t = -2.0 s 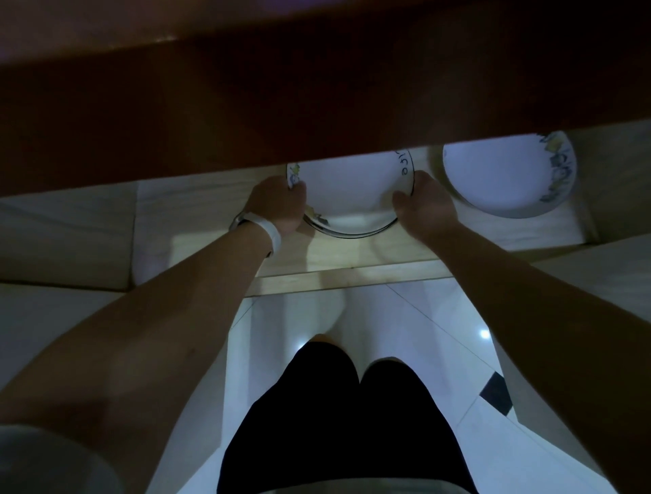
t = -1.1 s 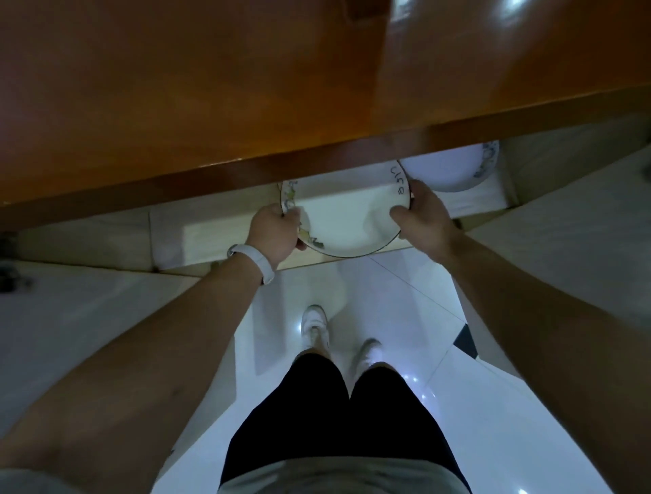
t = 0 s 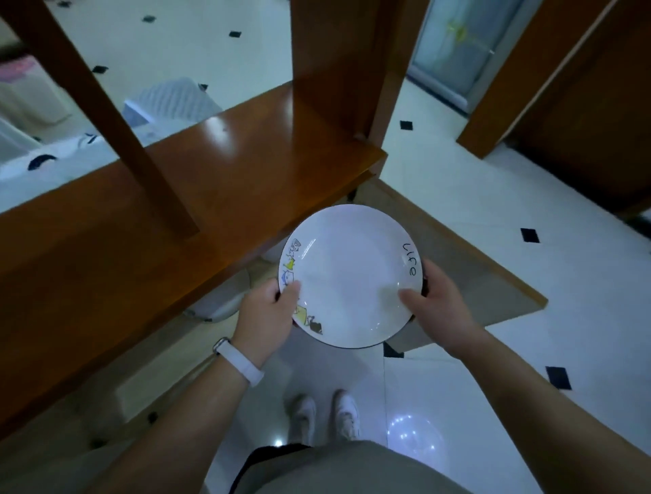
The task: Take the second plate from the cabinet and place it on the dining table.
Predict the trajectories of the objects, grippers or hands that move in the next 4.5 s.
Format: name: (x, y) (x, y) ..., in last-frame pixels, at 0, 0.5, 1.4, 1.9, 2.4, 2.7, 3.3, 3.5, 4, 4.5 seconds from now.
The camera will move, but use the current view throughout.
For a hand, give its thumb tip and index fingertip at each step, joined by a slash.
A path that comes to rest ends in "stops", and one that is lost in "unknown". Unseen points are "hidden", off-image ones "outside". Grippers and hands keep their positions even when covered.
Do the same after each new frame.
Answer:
white black-rimmed cartoon Life plate: (351, 276) (465, 311) outside outside outside hidden hidden hidden hidden hidden
left hand: (293, 282)/(286, 307) (402, 283)/(384, 299) outside outside outside outside unknown
right hand: (402, 292)/(394, 270) (519, 368)/(524, 341) outside unknown

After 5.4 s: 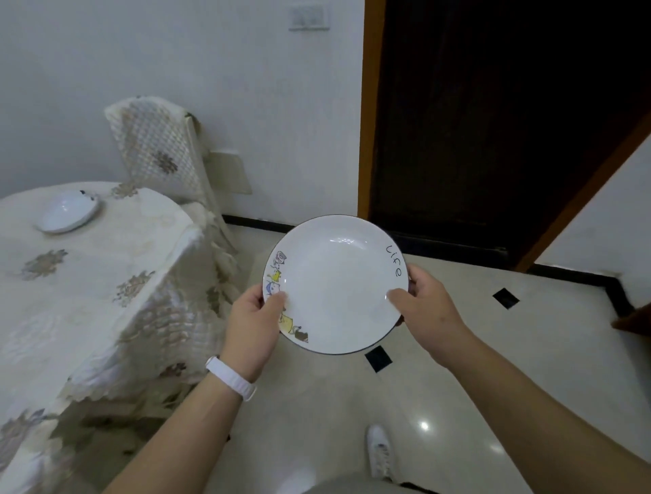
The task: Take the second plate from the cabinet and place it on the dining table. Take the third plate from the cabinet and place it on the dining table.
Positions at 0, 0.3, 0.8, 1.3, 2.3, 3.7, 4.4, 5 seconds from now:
white black-rimmed cartoon Life plate: (336, 284) (316, 238) (217, 232) (101, 217) (65, 280) (82, 280) (82, 280) hidden
left hand: (281, 294)/(293, 288) (267, 260)/(277, 253) (175, 256)/(181, 242) (57, 244)/(66, 240) (35, 311)/(37, 306) (36, 310)/(18, 317) outside outside
right hand: (393, 296)/(378, 274) (365, 231)/(348, 211) (260, 218)/(244, 206) (142, 202)/(123, 195) (96, 256)/(83, 253) (68, 251)/(53, 250) outside outside

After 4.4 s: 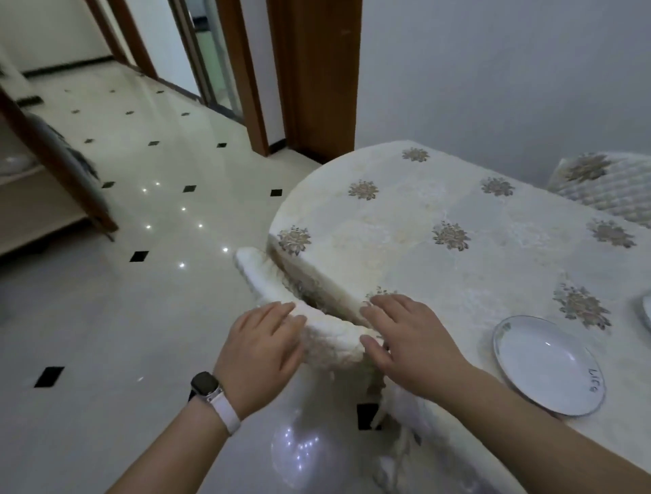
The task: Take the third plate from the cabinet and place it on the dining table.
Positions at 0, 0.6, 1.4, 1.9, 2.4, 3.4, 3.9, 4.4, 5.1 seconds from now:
left hand: (298, 345)/(298, 323) outside outside outside outside outside outside outside outside
right hand: (369, 340)/(369, 317) (59, 382)/(74, 353) outside outside outside outside outside outside outside

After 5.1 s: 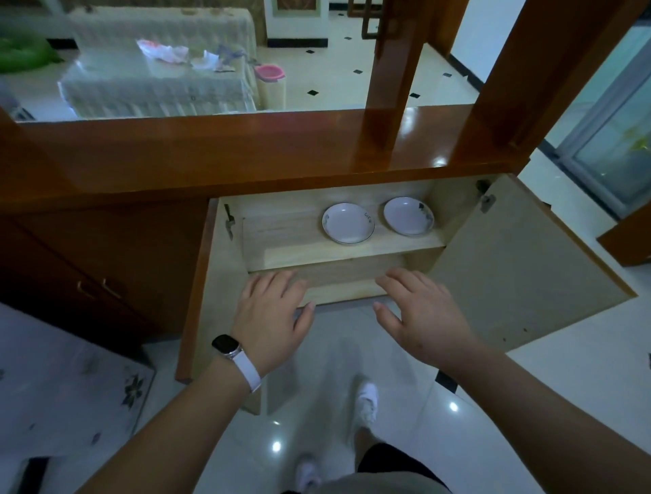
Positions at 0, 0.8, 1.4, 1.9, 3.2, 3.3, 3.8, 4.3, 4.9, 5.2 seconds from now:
white black-rimmed cartoon Life plate: (348, 223) (348, 223) (348, 223) (348, 223) (374, 235) (382, 235) (425, 225) (484, 187) (602, 222) outside
left hand: (307, 305)/(300, 292) (367, 230)/(358, 226) (344, 238)/(339, 232) (333, 240)/(331, 238) (353, 250)/(352, 239) (361, 251)/(360, 238) (396, 240)/(399, 225) (439, 195)/(457, 179) (543, 212)/(569, 201) (616, 250)/outside
right hand: (378, 305)/(381, 286) (415, 231)/(415, 220) (394, 242)/(396, 235) (373, 240)/(377, 239) (395, 249)/(397, 243) (404, 252)/(406, 244) (453, 244)/(455, 229) (511, 214)/(513, 201) (610, 266)/(623, 260) outside

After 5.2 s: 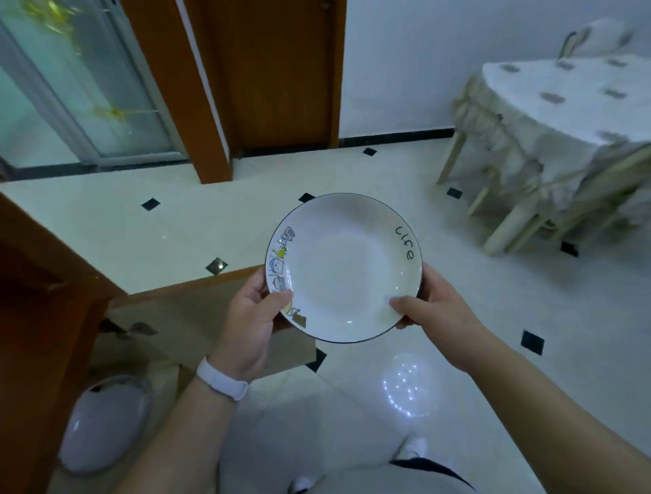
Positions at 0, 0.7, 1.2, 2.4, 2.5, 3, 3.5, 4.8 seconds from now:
white black-rimmed cartoon Life plate: (344, 268) (621, 199) outside outside outside outside outside outside
left hand: (291, 294)/(294, 263) (524, 218)/(541, 194) (600, 190)/(629, 171) outside outside outside outside outside
right hand: (393, 301)/(386, 275) (635, 246)/(627, 221) outside outside outside outside outside outside

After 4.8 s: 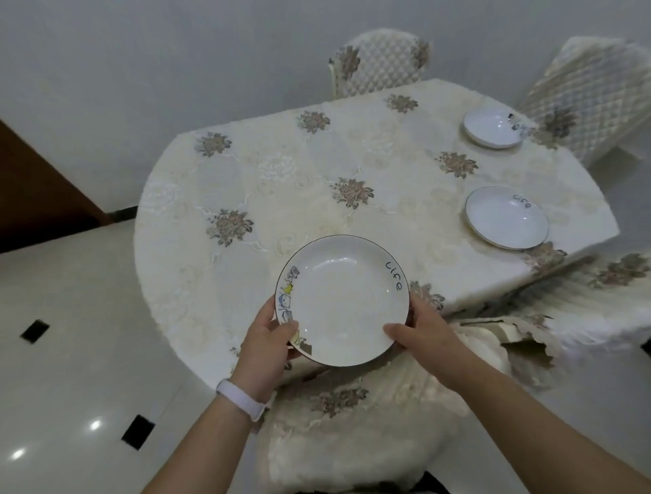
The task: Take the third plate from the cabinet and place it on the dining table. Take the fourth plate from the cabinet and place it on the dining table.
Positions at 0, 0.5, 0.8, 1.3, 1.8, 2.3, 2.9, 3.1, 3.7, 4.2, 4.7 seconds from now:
white black-rimmed cartoon Life plate: (342, 300) (343, 280) (330, 286) (323, 283) (323, 281) (324, 283) (324, 283) (324, 283) hidden hidden hidden
left hand: (294, 325)/(298, 292) (309, 312)/(303, 284) (302, 317)/(295, 293) (296, 309)/(296, 286) (292, 308)/(283, 297) (269, 355)/(251, 333) outside outside unknown
right hand: (386, 328)/(380, 299) (382, 293)/(379, 277) (366, 296)/(362, 277) (358, 292)/(356, 272) (361, 288)/(359, 274) (342, 278)/(333, 266) outside/(149, 471) outside unknown

